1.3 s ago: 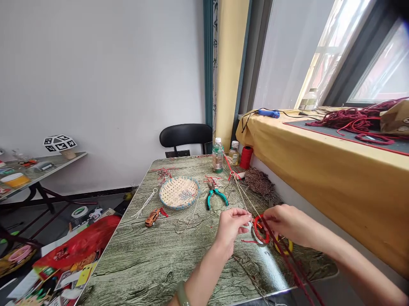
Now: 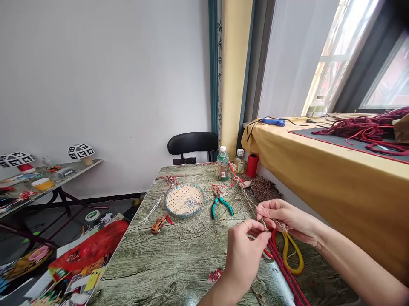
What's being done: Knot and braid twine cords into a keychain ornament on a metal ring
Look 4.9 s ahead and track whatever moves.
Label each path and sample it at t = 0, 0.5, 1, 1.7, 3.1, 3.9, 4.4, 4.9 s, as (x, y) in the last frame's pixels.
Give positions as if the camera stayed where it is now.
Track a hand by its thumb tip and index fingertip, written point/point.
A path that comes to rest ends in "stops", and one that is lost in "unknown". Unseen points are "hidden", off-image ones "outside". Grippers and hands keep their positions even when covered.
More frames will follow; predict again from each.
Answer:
beige twine cords: (257, 214) (261, 213) (265, 217) (263, 206) (266, 209) (271, 208) (279, 199) (281, 204)
dark red rope: (286, 274) (290, 275) (293, 276) (301, 265) (301, 268) (307, 272) (318, 270) (328, 273)
left hand: (268, 233)/(269, 232) (265, 229)/(265, 228) (267, 231)/(265, 229) (269, 209)/(272, 209) (261, 200)/(259, 203) (266, 196)/(266, 200) (276, 195)/(283, 194) (295, 216)/(292, 208)
right hand: (256, 209)/(259, 221) (268, 218)/(274, 232) (276, 216)/(283, 232) (267, 198)/(273, 212) (275, 224)/(277, 236) (285, 224)/(279, 231) (276, 206)/(276, 216) (293, 208)/(289, 211)

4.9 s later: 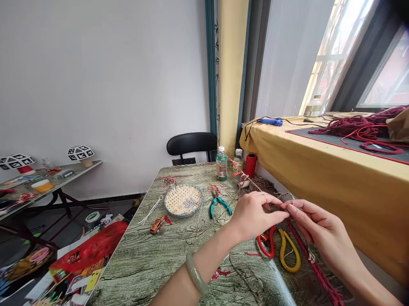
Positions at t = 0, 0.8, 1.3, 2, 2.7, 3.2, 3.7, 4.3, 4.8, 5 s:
beige twine cords: (276, 202) (274, 207) (280, 200) (273, 212) (266, 211) (264, 216) (254, 211) (254, 213) (249, 205) (247, 202)
dark red rope: (315, 268) (299, 254) (302, 259) (283, 279) stops
left hand: (289, 214)/(287, 207) (273, 213)/(273, 210) (282, 212)/(292, 210) (274, 216)/(276, 218) (269, 217)/(270, 216) (264, 219)/(264, 216) (257, 216)/(267, 219) (250, 214)/(253, 215) (252, 207)/(253, 208) (252, 208)/(253, 206)
right hand: (287, 206)/(283, 209) (288, 211)/(291, 225) (295, 201)/(295, 214) (289, 209)/(293, 224) (273, 213)/(281, 230) (275, 219)/(275, 234) (267, 227)/(260, 224) (267, 227)/(260, 231) (266, 214)/(259, 219) (260, 204)/(254, 209)

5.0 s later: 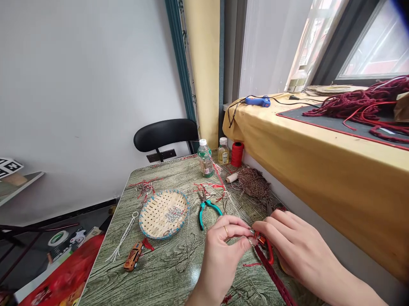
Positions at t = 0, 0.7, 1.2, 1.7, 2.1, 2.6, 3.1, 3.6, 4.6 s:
beige twine cords: (247, 229) (249, 235) (251, 232) (263, 262) (262, 250) (278, 275) (277, 255) (281, 248) (278, 253)
left hand: (256, 239)/(256, 238) (245, 239)/(248, 245) (245, 239)/(248, 239) (261, 256)/(247, 235) (278, 261)/(261, 247) outside/(271, 281) (309, 291)/(290, 231) (276, 255)/(284, 230) (270, 247)/(270, 246)
right hand: (267, 235)/(258, 238) (257, 245)/(253, 248) (257, 233)/(256, 241) (304, 257)/(294, 259) (268, 255)/(292, 280) (284, 292)/outside (287, 266)/(270, 245) (300, 264)/(290, 248) (300, 273)/(286, 265)

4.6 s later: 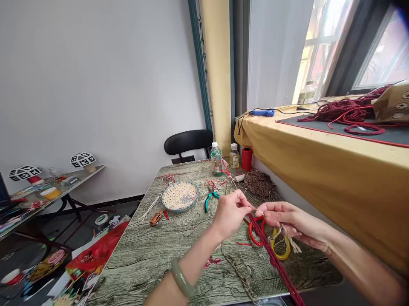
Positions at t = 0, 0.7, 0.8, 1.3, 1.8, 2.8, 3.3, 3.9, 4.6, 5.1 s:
beige twine cords: (254, 210) (248, 205) (248, 206) (246, 205) (245, 198) (239, 195) (238, 195) (243, 196) stops
dark red rope: (277, 264) (277, 264) (277, 264) (277, 264) (277, 264) (286, 273) (289, 279) (302, 295) (302, 292) (299, 282)
left hand: (251, 209)/(251, 208) (257, 214)/(255, 211) (257, 214)/(254, 211) (244, 203)/(246, 202) (247, 202)/(248, 202) (241, 200)/(241, 202) (242, 204)/(241, 203) (245, 204)/(247, 205) (246, 201)/(247, 205) (233, 193)/(234, 191)
right hand: (264, 216)/(259, 217) (251, 221)/(252, 229) (251, 220)/(254, 230) (255, 210)/(262, 223) (252, 196)/(253, 199) (245, 205)/(243, 207) (244, 205)/(244, 212) (248, 208)/(246, 207) (255, 208)/(255, 213) (264, 217)/(261, 218)

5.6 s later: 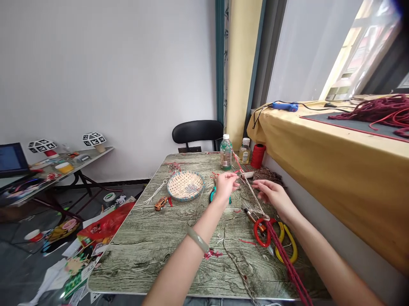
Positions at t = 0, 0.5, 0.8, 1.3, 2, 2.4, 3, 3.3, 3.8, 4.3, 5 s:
beige twine cords: (254, 197) (256, 199) (254, 198) (257, 200) (253, 184) (257, 181) (252, 184) (252, 185) (251, 186) stops
metal ring: (242, 173) (248, 179) (248, 176) (244, 167) (237, 145) (240, 149) (234, 141) (236, 145) (236, 152) (238, 154) (239, 157)
left hand: (237, 173)/(237, 172) (243, 171)/(243, 172) (240, 172)/(238, 171) (244, 169)/(244, 172) (243, 163)/(242, 165) (247, 168)/(249, 170) (245, 162)/(249, 164) (244, 163)/(248, 167) (240, 162)/(241, 165) (240, 173)/(240, 174) (245, 175)/(242, 176)
right hand: (256, 182)/(252, 182) (247, 176)/(243, 174) (250, 177)/(247, 175) (249, 175)/(245, 180) (248, 168)/(244, 174) (251, 172)/(253, 174) unknown

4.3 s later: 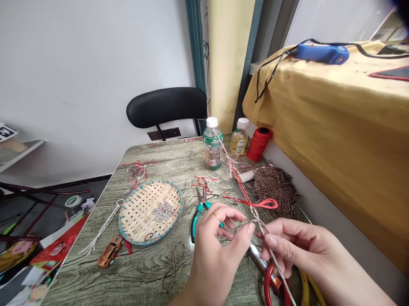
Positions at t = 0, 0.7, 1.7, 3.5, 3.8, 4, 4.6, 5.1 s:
beige twine cords: (270, 248) (269, 243) (269, 247) outside outside (296, 297) (288, 279) (296, 303)
metal ring: (254, 214) (252, 215) (248, 232) (278, 269) (284, 264) (271, 241) (268, 235) (269, 245)
left hand: (247, 223)/(247, 226) (257, 227)/(252, 231) (256, 234)/(253, 241) (281, 249)/(299, 283) (286, 243)/(300, 275) (275, 229)/(276, 233) (273, 226)/(275, 225) (271, 230)/(280, 245)
right hand: (260, 236)/(264, 253) (265, 233)/(274, 253) (336, 273)/(324, 271) unknown

